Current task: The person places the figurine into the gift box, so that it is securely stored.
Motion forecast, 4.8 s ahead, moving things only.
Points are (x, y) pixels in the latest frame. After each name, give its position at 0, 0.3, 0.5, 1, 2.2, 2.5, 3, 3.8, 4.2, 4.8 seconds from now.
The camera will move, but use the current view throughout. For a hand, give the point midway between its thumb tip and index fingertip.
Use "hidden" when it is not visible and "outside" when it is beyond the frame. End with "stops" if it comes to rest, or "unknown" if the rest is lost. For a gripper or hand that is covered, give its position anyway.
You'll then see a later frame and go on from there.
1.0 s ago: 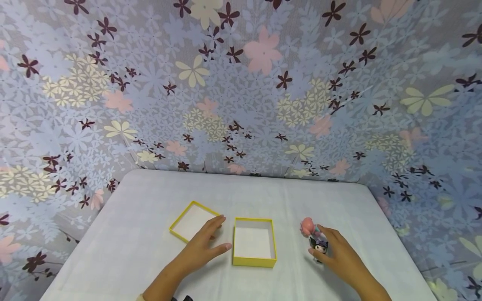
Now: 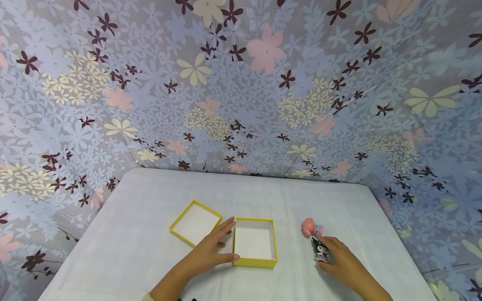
black and purple Kuromi figurine: (320, 250) (319, 250) (318, 250) (313, 248) (295, 239) (290, 237) (282, 235) (265, 237) (256, 238) (248, 239)
right hand: (320, 248) (320, 248) (319, 249) (314, 247) (296, 238) (291, 236) (281, 232) (266, 235) (258, 237) (250, 237)

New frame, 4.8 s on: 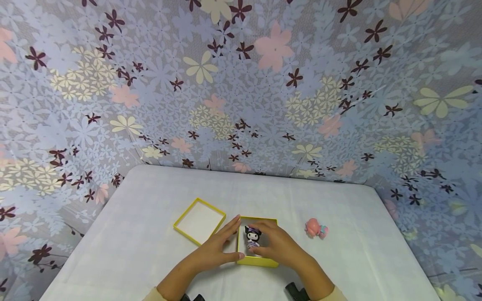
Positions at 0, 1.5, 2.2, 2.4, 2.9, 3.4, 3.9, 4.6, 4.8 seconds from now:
right hand: (254, 236) (250, 240) (249, 240) (249, 238) (254, 231) (263, 227) (273, 221) (292, 216) (298, 216)

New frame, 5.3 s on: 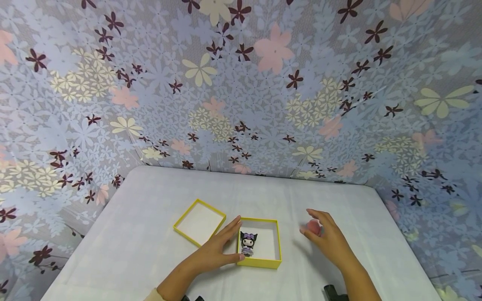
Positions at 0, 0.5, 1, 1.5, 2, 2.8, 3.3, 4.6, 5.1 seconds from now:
pink My Melody figurine: (314, 227) (315, 228) (315, 228) (314, 229) (315, 228) (313, 226) (310, 222) (302, 221) (292, 223)
right hand: (308, 218) (311, 223) (312, 225) (315, 225) (315, 226) (314, 222) (312, 217) (302, 219) (293, 221)

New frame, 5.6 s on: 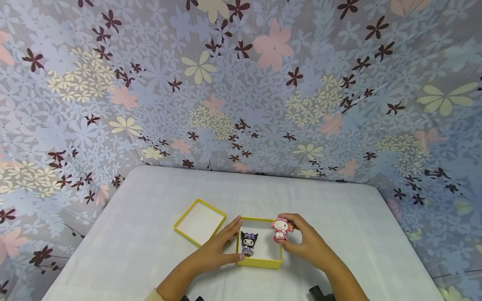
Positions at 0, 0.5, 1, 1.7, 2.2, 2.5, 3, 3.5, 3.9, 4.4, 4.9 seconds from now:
pink My Melody figurine: (281, 229) (274, 234) (270, 236) (267, 241) (266, 243) stops
right hand: (283, 228) (276, 231) (272, 233) (271, 240) (269, 241) (268, 241) (269, 243) (270, 239) (277, 236) stops

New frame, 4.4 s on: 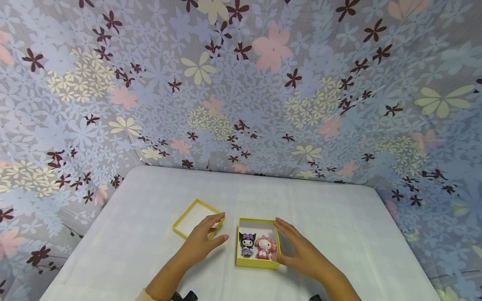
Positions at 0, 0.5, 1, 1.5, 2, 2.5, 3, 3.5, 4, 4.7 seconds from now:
yellow box lid: (198, 222) (198, 222) (198, 222) (198, 222) (198, 223) (207, 222) (199, 224) (196, 224) (196, 219) (208, 211)
left hand: (235, 222) (229, 227) (229, 227) (229, 228) (227, 227) (225, 217) (213, 212) (200, 208) (197, 205) (204, 200)

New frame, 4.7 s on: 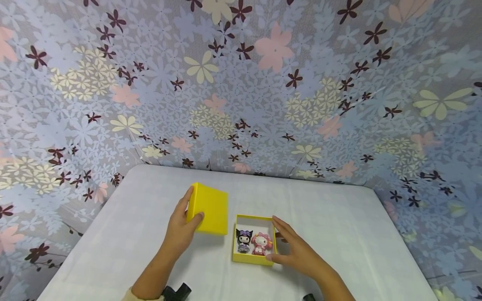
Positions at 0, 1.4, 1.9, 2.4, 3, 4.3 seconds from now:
yellow box lid: (209, 210) (240, 230) (245, 234) (248, 237) (248, 236) (251, 233)
left hand: (204, 199) (234, 214) (241, 222) (243, 224) (243, 224) (245, 229)

